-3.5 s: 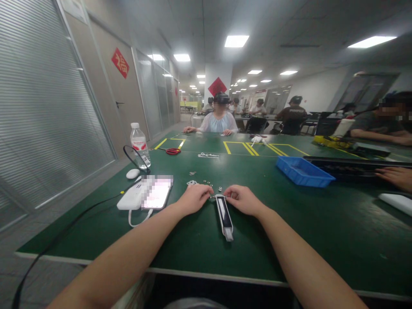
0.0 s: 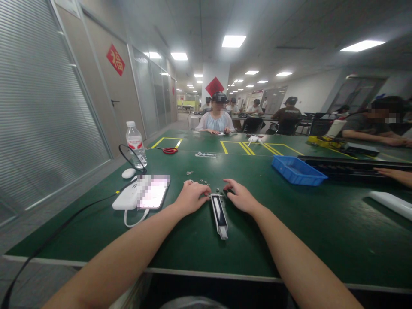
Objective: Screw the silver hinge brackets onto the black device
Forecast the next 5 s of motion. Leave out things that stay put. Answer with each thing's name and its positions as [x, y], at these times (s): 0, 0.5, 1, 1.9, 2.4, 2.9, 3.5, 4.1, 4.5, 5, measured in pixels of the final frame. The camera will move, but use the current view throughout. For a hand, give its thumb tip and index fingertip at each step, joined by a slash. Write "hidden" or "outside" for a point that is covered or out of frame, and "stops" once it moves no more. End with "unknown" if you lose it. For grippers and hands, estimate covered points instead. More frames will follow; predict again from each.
left hand: [208, 198]/[210, 195] [207, 199]/[210, 196] [207, 199]/[209, 196] [208, 198]/[210, 197] [208, 198]/[210, 197] [208, 198]/[210, 197] [209, 198]/[210, 197] [208, 202]/[208, 181] [209, 201]/[211, 181] [208, 201]/[211, 180]
right hand: [230, 194]/[222, 181] [234, 195]/[226, 189] [232, 195]/[231, 195] [225, 197]/[223, 195] [224, 198]/[221, 195] stops

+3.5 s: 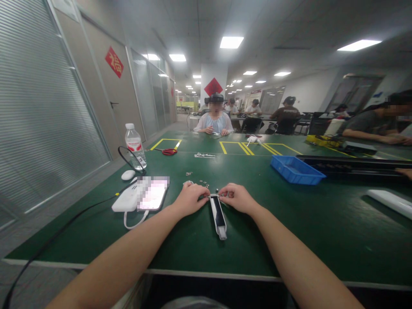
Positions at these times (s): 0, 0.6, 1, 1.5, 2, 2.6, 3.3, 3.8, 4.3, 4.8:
left hand: [208, 199]/[209, 198] [208, 203]/[207, 182] [209, 202]/[210, 182] [208, 202]/[210, 180] [199, 194]/[205, 184] [203, 195]/[207, 186] [206, 195]/[209, 188] [205, 194]/[207, 189] [206, 199]/[208, 192] [205, 198]/[208, 194]

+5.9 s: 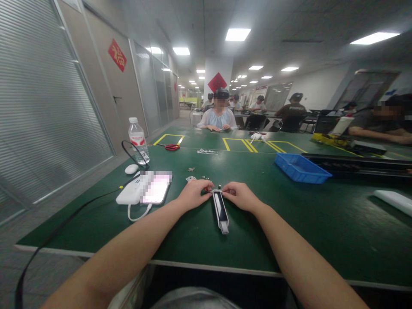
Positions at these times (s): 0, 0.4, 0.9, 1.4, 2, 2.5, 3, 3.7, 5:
left hand: [210, 194]/[213, 190] [209, 195]/[212, 190] [211, 195]/[212, 191] [211, 196]/[213, 189] [208, 197]/[212, 174] [208, 195]/[216, 177] [202, 187]/[209, 181] [216, 189]/[214, 181] [207, 193]/[211, 192]

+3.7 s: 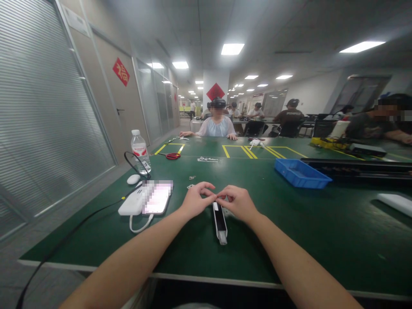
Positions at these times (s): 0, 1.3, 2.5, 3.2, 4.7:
left hand: [217, 197]/[214, 189] [208, 202]/[212, 201] [211, 203]/[211, 201] [211, 203]/[212, 200] [210, 203]/[213, 196]
right hand: [217, 199]/[217, 199] [225, 204]/[223, 201] stops

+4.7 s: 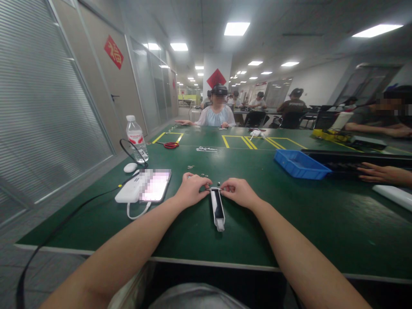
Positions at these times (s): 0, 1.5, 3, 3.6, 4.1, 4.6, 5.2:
left hand: [208, 192]/[211, 185] [198, 187]/[208, 177] [206, 188]/[210, 184] [203, 190]/[211, 187] [203, 189]/[211, 188] [205, 190]/[211, 189] [207, 190]/[210, 187]

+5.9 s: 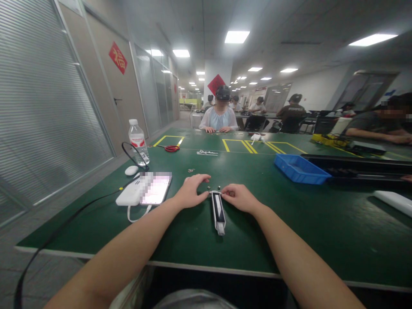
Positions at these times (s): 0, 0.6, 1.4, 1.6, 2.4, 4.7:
left hand: [208, 193]/[211, 178] [204, 187]/[210, 175] [197, 185]/[207, 176] [200, 187]/[208, 178] [215, 187]/[212, 177] [208, 174]/[211, 169]
right hand: [222, 195]/[221, 197] [222, 195]/[220, 196] [225, 192]/[220, 190] [225, 193]/[220, 190] [217, 190]/[217, 190] [224, 193]/[225, 192]

